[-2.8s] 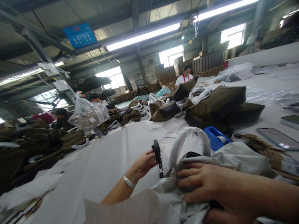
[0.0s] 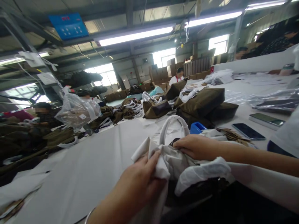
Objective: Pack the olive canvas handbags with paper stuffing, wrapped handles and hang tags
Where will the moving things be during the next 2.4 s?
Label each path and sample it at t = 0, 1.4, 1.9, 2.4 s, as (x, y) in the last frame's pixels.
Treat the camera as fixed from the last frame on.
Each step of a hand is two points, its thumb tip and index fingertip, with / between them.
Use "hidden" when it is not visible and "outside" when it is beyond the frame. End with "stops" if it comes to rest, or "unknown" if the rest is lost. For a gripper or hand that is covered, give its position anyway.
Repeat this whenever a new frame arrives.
olive canvas handbag with wrapped handles: (196, 184) (188, 180) (188, 186) (162, 185)
crumpled grey stuffing paper: (173, 163) (176, 174) (184, 165) hidden
left hand: (165, 186)/(166, 154) (171, 192)/(174, 184) (177, 197)/(177, 194) (150, 181)/(152, 175)

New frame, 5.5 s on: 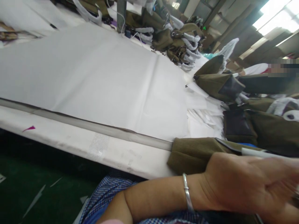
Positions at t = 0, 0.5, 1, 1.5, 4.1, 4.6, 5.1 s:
olive canvas handbag with wrapped handles: hidden outside outside outside (251, 183) (261, 186) (255, 215)

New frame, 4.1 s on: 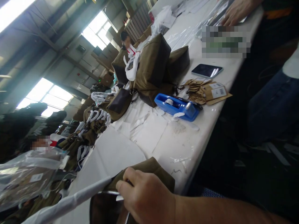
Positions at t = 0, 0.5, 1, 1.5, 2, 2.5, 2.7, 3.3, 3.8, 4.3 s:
olive canvas handbag with wrapped handles: (131, 196) (123, 204) outside outside outside outside outside outside (135, 223) (136, 218)
right hand: (123, 197)/(123, 196) (134, 182)/(129, 182) (132, 176)/(129, 168) (131, 183)/(133, 174) (133, 185)/(135, 178) (133, 180)/(130, 164) (133, 180)/(131, 164) (134, 181)/(131, 159) (152, 150)/(149, 132) (148, 147)/(146, 131)

